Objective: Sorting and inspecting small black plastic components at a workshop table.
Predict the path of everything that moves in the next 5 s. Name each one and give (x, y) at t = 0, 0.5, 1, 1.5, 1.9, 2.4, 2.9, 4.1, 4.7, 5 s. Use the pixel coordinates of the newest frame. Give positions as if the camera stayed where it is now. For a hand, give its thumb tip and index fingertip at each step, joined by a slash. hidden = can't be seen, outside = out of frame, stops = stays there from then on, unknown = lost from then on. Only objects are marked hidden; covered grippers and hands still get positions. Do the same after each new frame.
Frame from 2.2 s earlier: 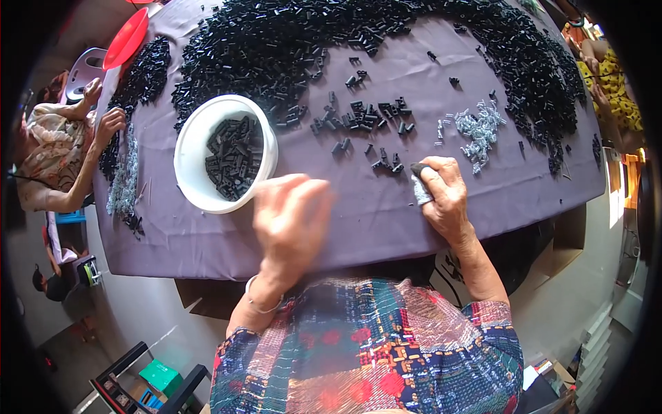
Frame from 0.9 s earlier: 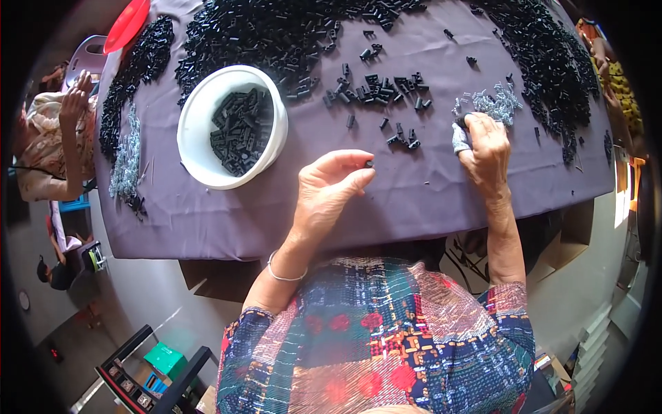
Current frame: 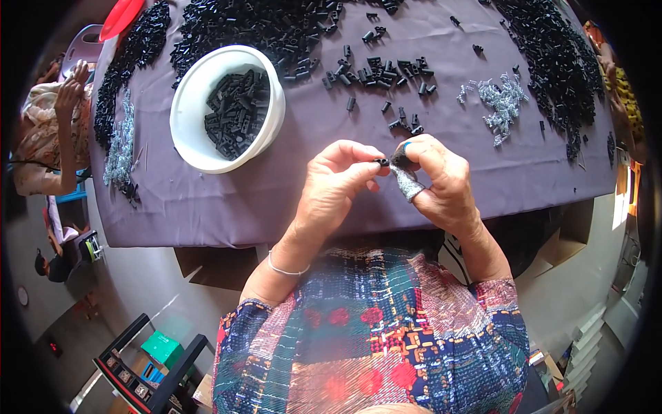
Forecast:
small black plastic clip half: (382, 162) (387, 167) (395, 186) (383, 174) (385, 170) (379, 166) (387, 163) (393, 175) (390, 178) (387, 173)
small black plastic clip half: (417, 130) (417, 130) (417, 130) (420, 131) (422, 131) (425, 131) (412, 157) (398, 174) (392, 177) (389, 173)
left hand: (374, 166)/(369, 153) (375, 171)/(369, 155) (386, 191)/(392, 187) (374, 176)/(378, 172) (376, 172)/(381, 171) (370, 167)/(374, 165) (377, 166)/(381, 161) (386, 177)/(387, 175) (386, 177)/(384, 181) (383, 173)/(382, 178)
right hand: (405, 173)/(404, 157) (408, 180)/(403, 152) (399, 201)/(406, 180) (423, 127)/(435, 122) (409, 128)/(423, 124) (422, 143)/(425, 125) (413, 171)/(416, 145) (416, 181)/(416, 176) (409, 184)/(408, 180) (406, 179)/(403, 175)

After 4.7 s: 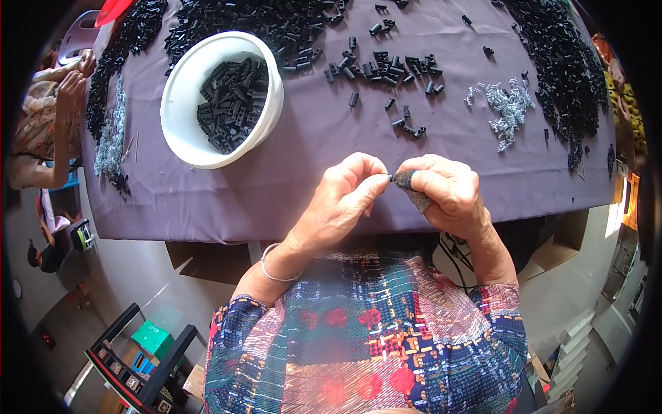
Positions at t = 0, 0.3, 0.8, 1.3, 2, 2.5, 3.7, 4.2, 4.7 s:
small black plastic clip half: (391, 178) (388, 173) (385, 172) (379, 157) (384, 155) (388, 152) hidden hidden hidden
small black plastic clip half: (394, 178) (391, 173) (387, 171) (382, 155) (387, 150) (389, 149) hidden hidden hidden
small black plastic clip half: (420, 132) (420, 132) (420, 132) (420, 132) (420, 132) (420, 132) (420, 132) (424, 142) (387, 176)
left hand: (388, 178)/(385, 181) (384, 173)/(383, 177) (380, 171)/(380, 175) (367, 159)/(374, 162) (368, 150)/(378, 148) (379, 149)/(384, 151) (253, 134)/(240, 121) (388, 167)/(384, 149) (379, 184)/(380, 180)
right hand: (410, 185)/(410, 182) (408, 180)/(405, 176) (403, 178)/(399, 167) (388, 174)/(384, 145) (389, 166)/(395, 141) (381, 173)/(391, 139) (443, 147)/(447, 132) (422, 152)/(434, 143) (462, 123)/(473, 119)

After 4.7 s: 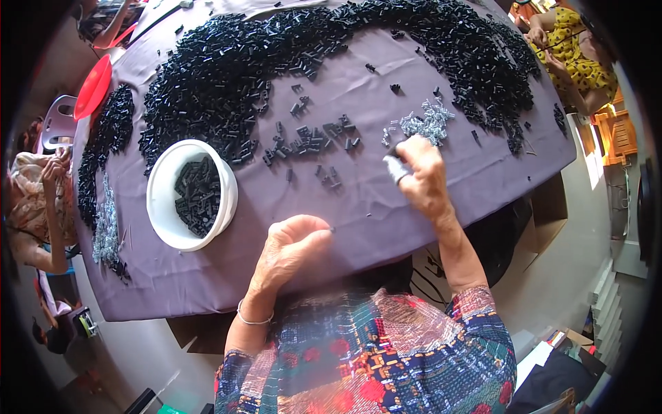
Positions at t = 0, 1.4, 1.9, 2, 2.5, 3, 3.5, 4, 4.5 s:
small black plastic clip half: (335, 185) (335, 185) (335, 185) (335, 185) (335, 185) (334, 201) (332, 217) stops
tiny silver spring: hidden (363, 162) (340, 229) (339, 231) hidden hidden hidden hidden hidden
left hand: (329, 238)/(330, 234) (327, 226)/(328, 220) (333, 237)/(329, 227) (332, 239)/(328, 229) (317, 232)/(321, 227) unknown
right hand: (388, 162)/(395, 155) (371, 169)/(374, 159) (352, 234)/(350, 215) (348, 234)/(347, 216) (361, 186)/(358, 174) (348, 191)/(338, 180) (342, 221)/(337, 208) stops

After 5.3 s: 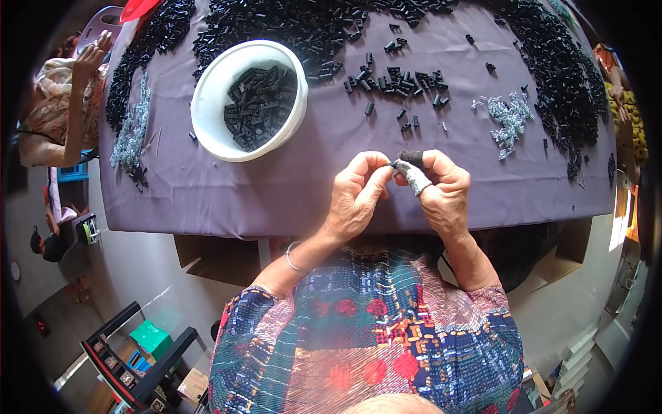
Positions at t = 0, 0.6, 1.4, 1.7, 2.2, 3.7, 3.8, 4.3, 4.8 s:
left hand: (388, 170)/(389, 165) (391, 170)/(391, 162) (380, 156)/(385, 154) (389, 158)/(394, 157) (393, 160)/(395, 159) (267, 117)/(258, 105) (266, 110)/(253, 97) (413, 134)/(400, 121) (365, 109)/(362, 99)
right hand: (403, 172)/(405, 164) (401, 172)/(402, 163) (399, 175)/(404, 144) (394, 183)/(402, 152) (391, 177)/(401, 151) (446, 136)/(457, 130) (438, 132)/(447, 126) (441, 136)/(449, 133) (440, 142)/(448, 132)

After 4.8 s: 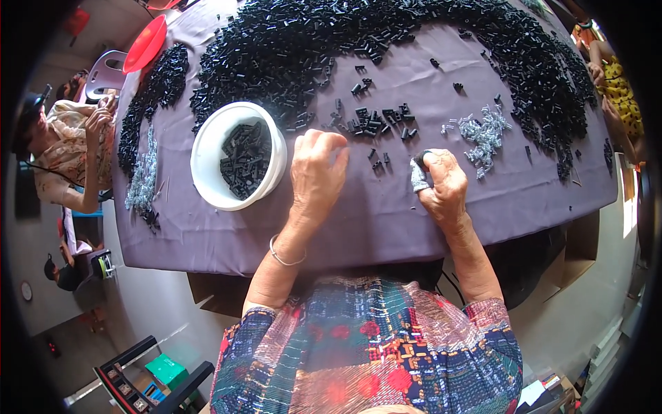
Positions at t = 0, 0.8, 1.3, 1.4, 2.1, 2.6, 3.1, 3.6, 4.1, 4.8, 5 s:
small black plastic clip half: hidden (351, 155) (366, 193) (367, 199) (354, 193) (363, 199) (365, 204) (365, 215) (361, 208) stops
small black plastic clip half: (387, 158) (387, 158) (387, 158) (387, 158) (387, 158) (387, 158) (387, 158) (387, 158) (387, 158) (391, 169) (382, 196)
left hand: (343, 151)/(338, 142) (345, 161)/(338, 150) (365, 200)/(363, 189) (367, 205)/(364, 193) (353, 192)/(353, 183) (360, 199)/(356, 191) (360, 203)/(358, 196) (361, 210)/(363, 206) (357, 207)/(366, 207) (360, 210)/(366, 208) (362, 211)/(368, 203)
right hand: (418, 171)/(422, 160) (419, 176)/(418, 160) (393, 198)/(392, 184) (391, 203)/(387, 190) (396, 204)/(394, 186) (389, 205)/(386, 189) (389, 211)/(379, 189) (382, 226)/(379, 208) (404, 170)/(410, 159) (401, 181)/(407, 168) (395, 206)/(398, 195)

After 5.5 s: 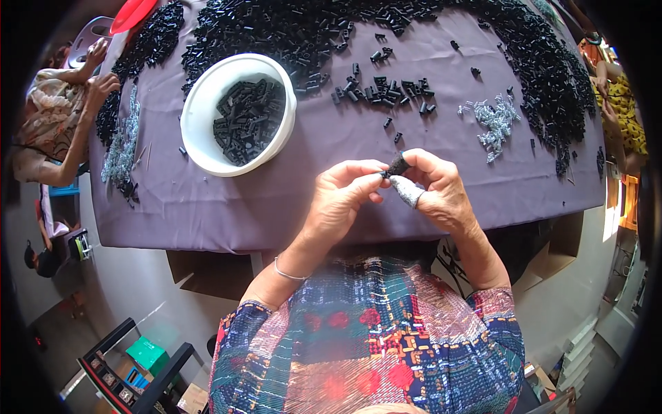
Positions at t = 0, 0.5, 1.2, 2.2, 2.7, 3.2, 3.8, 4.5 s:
small black plastic clip half: (385, 175) (381, 173) (386, 177) (387, 184) (383, 175) (385, 159) (382, 164) (388, 161)
small black plastic clip half: (389, 173) (385, 171) (390, 176) (389, 185) (386, 175) (388, 157) stops
left hand: (374, 180)/(379, 168) (369, 173)/(376, 165) (375, 176)/(382, 175) (378, 182)/(383, 185) (376, 174)/(383, 178) (370, 161)/(378, 158) (365, 162)/(377, 158) (377, 158)/(384, 156)
right hand: (395, 189)/(392, 170) (391, 188)/(394, 163) (405, 184)/(407, 177) (405, 194)/(402, 188) (398, 183)/(399, 178) (386, 180)/(394, 148) (392, 180)/(395, 147) (382, 182)/(387, 152)

